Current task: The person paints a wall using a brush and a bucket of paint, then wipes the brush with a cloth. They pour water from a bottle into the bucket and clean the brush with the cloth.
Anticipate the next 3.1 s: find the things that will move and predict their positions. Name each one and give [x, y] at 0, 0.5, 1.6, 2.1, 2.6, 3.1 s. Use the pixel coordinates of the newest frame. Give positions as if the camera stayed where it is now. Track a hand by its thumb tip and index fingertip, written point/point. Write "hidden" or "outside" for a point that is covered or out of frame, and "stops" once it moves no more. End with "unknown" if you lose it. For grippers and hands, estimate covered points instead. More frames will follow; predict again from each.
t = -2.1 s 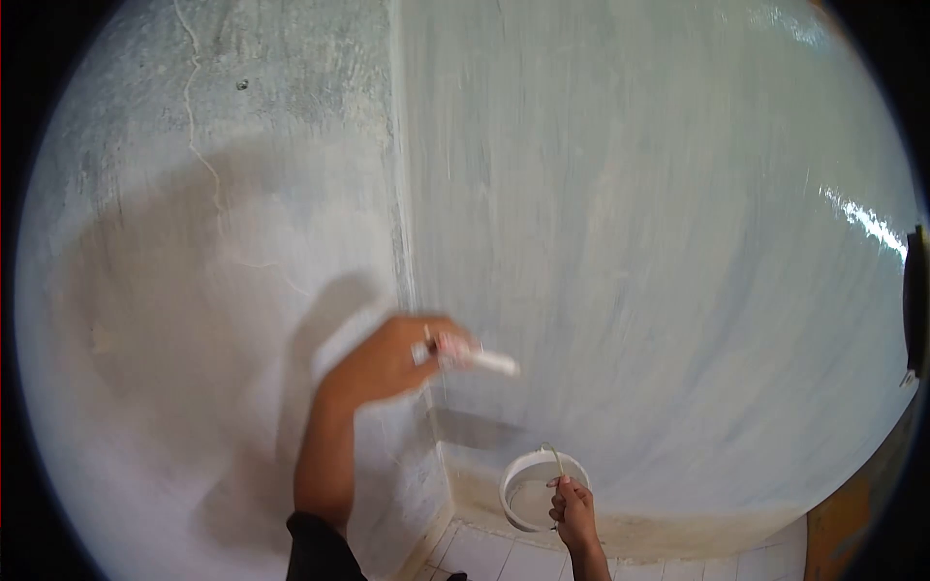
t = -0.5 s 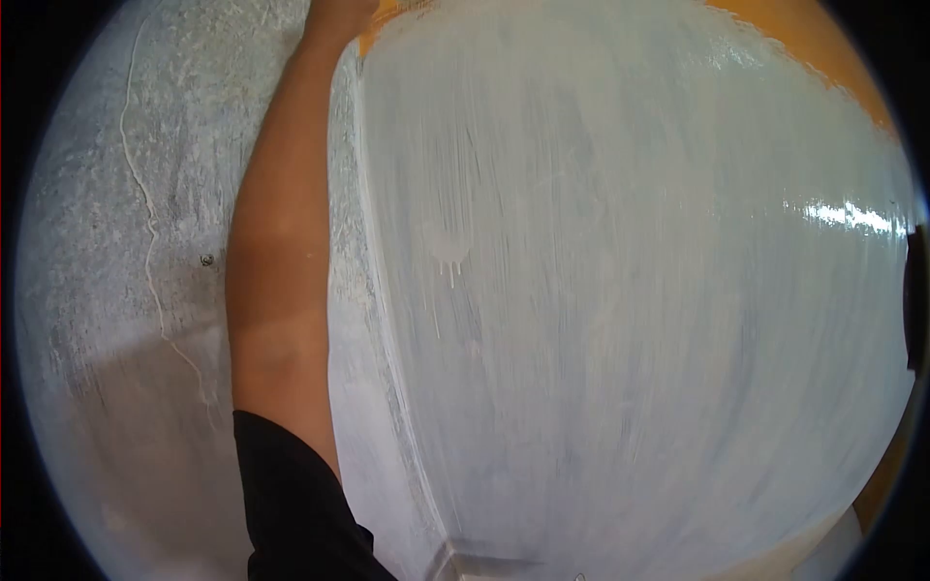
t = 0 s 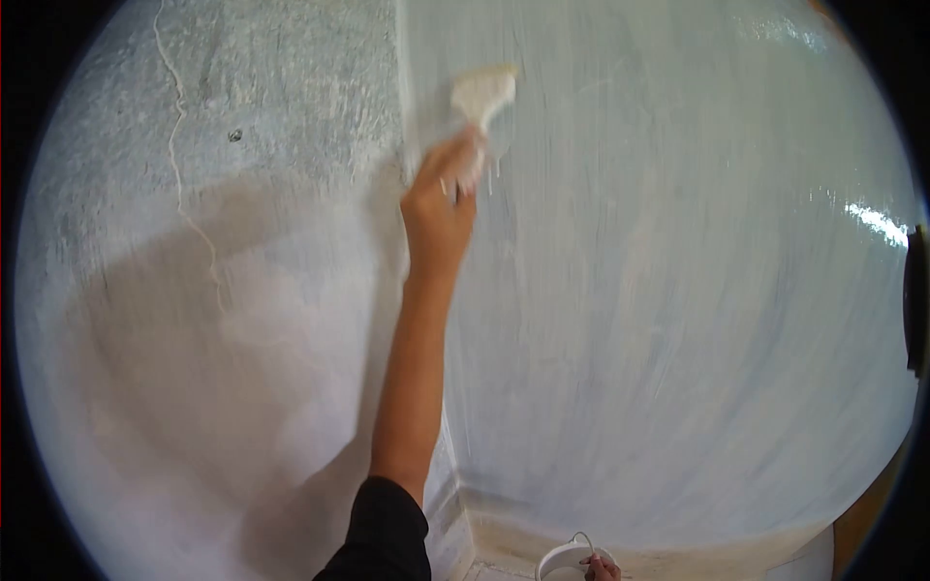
wide white paintbrush: [481, 102] [484, 432] [460, 35] [481, 162] [497, 271] [488, 472]
small white paint bucket: [575, 566] outside outside outside outside outside
left hand: [466, 172]/[479, 142] [483, 478]/[483, 475] [430, 8]/outside outside [482, 342]/[492, 331] [461, 493]/[472, 482]
right hand: [596, 556]/[584, 563] [602, 577]/outside [588, 577]/[575, 580] [593, 580]/outside outside outside

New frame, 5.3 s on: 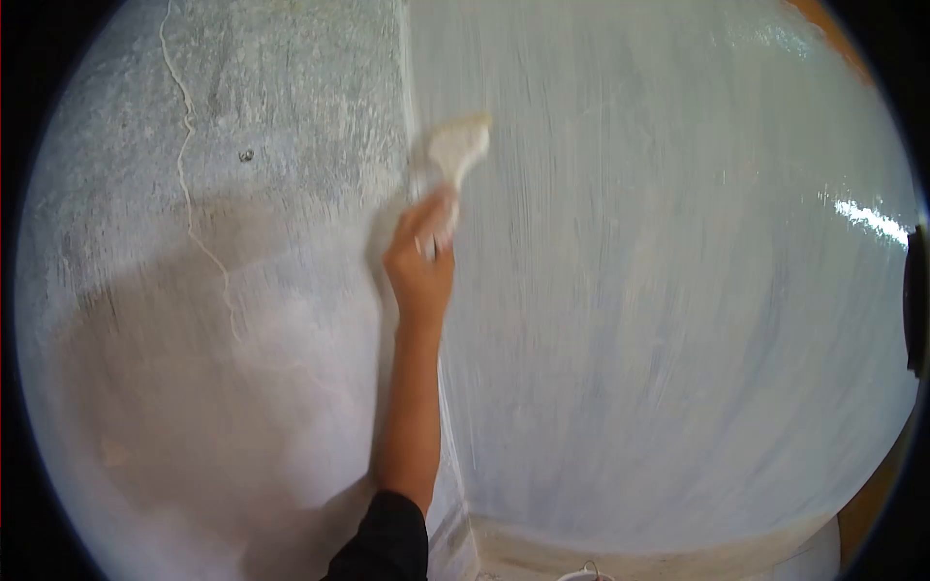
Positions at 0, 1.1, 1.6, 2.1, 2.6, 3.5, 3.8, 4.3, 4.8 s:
wide white paintbrush: [458, 154] [500, 430] [470, 421] [477, 504] [499, 548] [565, 567] [590, 571] [580, 558] [565, 572]
small white paint bucket: [584, 577] outside outside outside [563, 573] [585, 572] [590, 569] stops
left hand: [446, 265]/[454, 234] [475, 468]/[490, 454] [474, 464]/[474, 461] [476, 536]/[478, 527] [481, 565]/[478, 560] [558, 565]/[554, 562] [585, 567]/[582, 562] [577, 566]/[576, 559] [544, 571]/[542, 572]
right hand: outside outside outside [575, 572]/outside [582, 563]/[570, 570] [603, 576]/outside [609, 570]/[595, 579] [615, 561]/[602, 568] [613, 562]/[600, 569]

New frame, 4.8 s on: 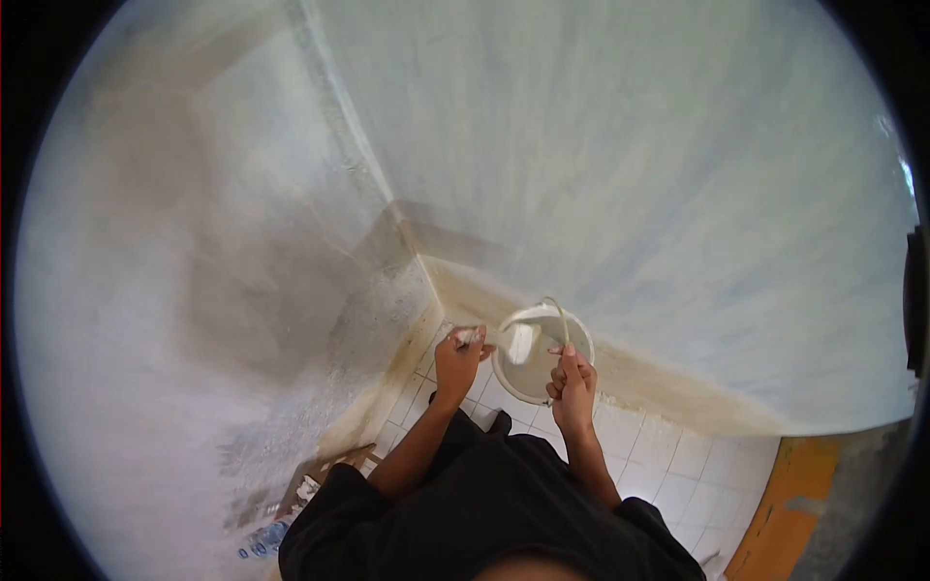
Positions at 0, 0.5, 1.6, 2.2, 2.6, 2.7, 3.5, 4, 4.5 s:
wide white paintbrush: [510, 341] [495, 374] [442, 36] [433, 118] outside hidden [435, 201] outside hidden
left hand: [483, 332]/[482, 333] [468, 391]/[467, 406] [417, 93]/[429, 110] [421, 131]/[431, 148] outside outside [425, 215]/[432, 230] outside outside
right hand: [572, 348]/[553, 353] [554, 347]/[538, 356] [566, 340]/[546, 344] [569, 336]/[553, 335] [574, 337]/[555, 334] [573, 337]/[555, 336] [568, 337]/[549, 340] stops

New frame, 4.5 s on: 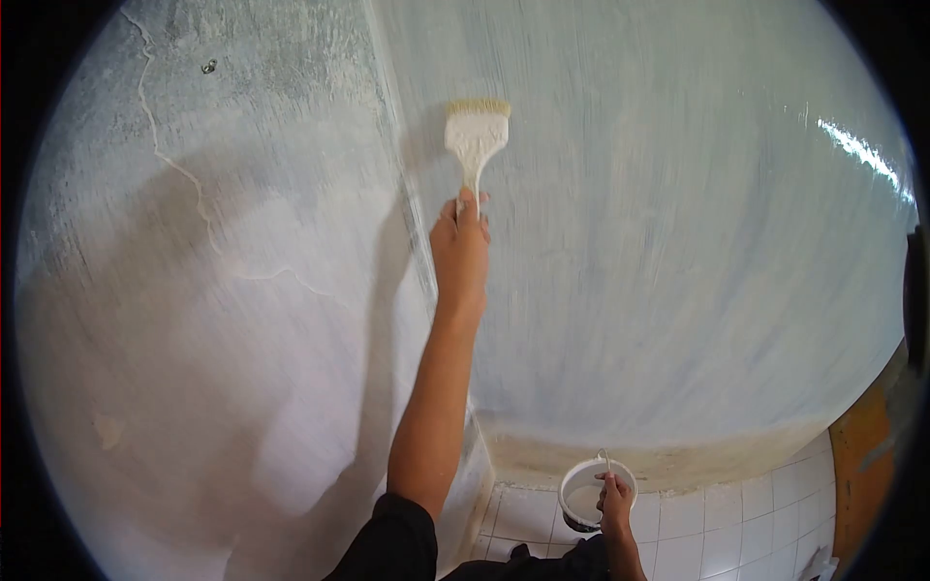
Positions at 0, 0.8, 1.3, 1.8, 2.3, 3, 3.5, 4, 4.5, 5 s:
wide white paintbrush: [475, 139] [512, 389] [497, 380] [504, 318] [512, 478] [584, 498] [615, 474] [609, 495] [589, 547] outside
small white paint bucket: [596, 494] [598, 489] [598, 485] [608, 485] [606, 477] [615, 476] [621, 461] [609, 486] [591, 533] outside
left hand: [469, 192]/[492, 204] [508, 419]/[514, 425] [494, 397]/[500, 412] [492, 362]/[502, 368] [504, 475]/[509, 482] [568, 526]/[575, 536] [619, 482]/[615, 496] [605, 550]/[602, 559] outside outside
right hand: [611, 472]/[598, 480] [613, 471]/[602, 479] [610, 475]/[600, 481] [628, 475]/[616, 483] [627, 479]/[616, 489] [623, 470]/[620, 483] [629, 448]/[631, 461] [609, 471]/[616, 483] [589, 519]/[595, 531] [564, 575]/outside

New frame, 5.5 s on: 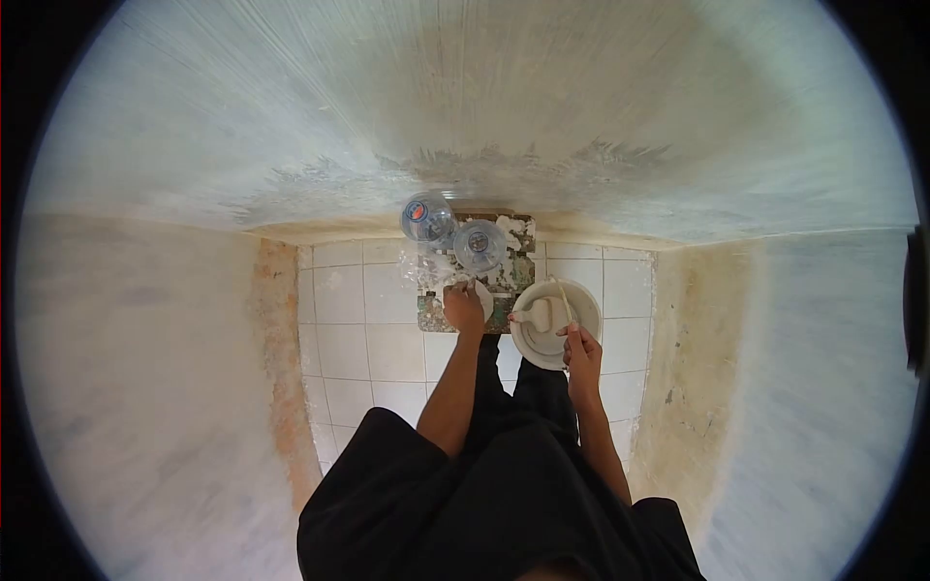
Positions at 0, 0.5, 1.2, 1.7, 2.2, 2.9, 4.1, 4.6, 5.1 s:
wide white paintbrush: [542, 315] [544, 314] [493, 318] [495, 308] [495, 299] stops
small white paint bucket: [557, 324] [561, 325] [510, 319] [511, 310] stops
plastic bag of white paint: [465, 295] [448, 316] [398, 359] [399, 373] [446, 405] [560, 423] [532, 367] [528, 357] [527, 350]
left hand: [471, 281]/[466, 284] [434, 307]/[440, 314] [371, 328]/[377, 329] [373, 335]/[377, 338] [404, 352]/[404, 357] [548, 318]/[551, 321] [527, 304]/[532, 309] [531, 307]/[535, 316] [525, 302]/[530, 312]
right hand: [574, 326]/[560, 338] [575, 331]/[564, 346] [524, 323]/[519, 342] [538, 307]/[530, 322] [544, 315]/[554, 303] [519, 392]/[517, 368] [524, 344]/[523, 358] [524, 336]/[532, 356] [528, 329]/[533, 351]

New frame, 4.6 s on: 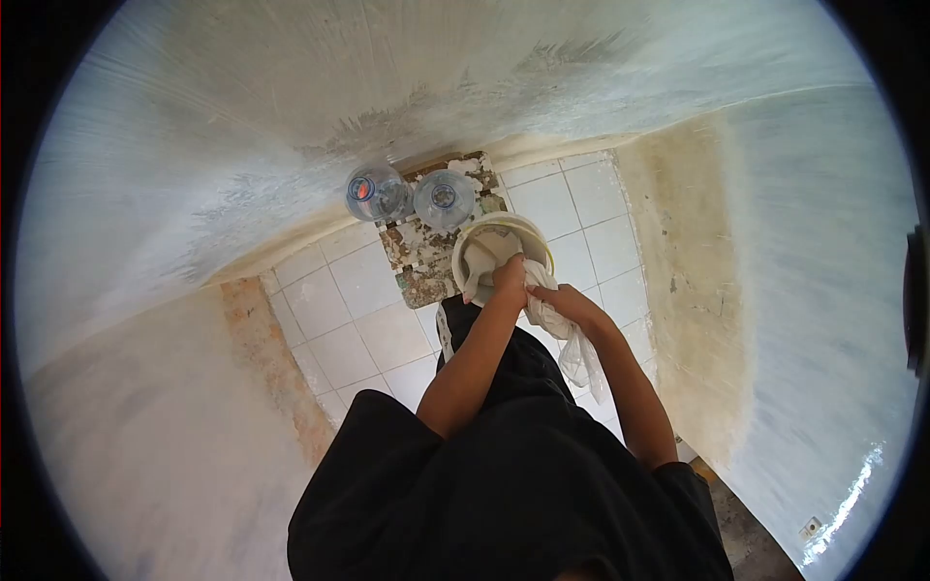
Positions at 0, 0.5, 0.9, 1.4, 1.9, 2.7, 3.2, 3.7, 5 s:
plastic bag of white paint: [549, 311] [548, 306] [538, 308] [535, 311] [535, 313] [531, 314] [529, 313] [523, 316] [515, 314]
left hand: [521, 252]/[526, 259] [512, 250]/[519, 257] [504, 254]/[514, 262] [507, 253]/[514, 265] [511, 257]/[511, 265] stops

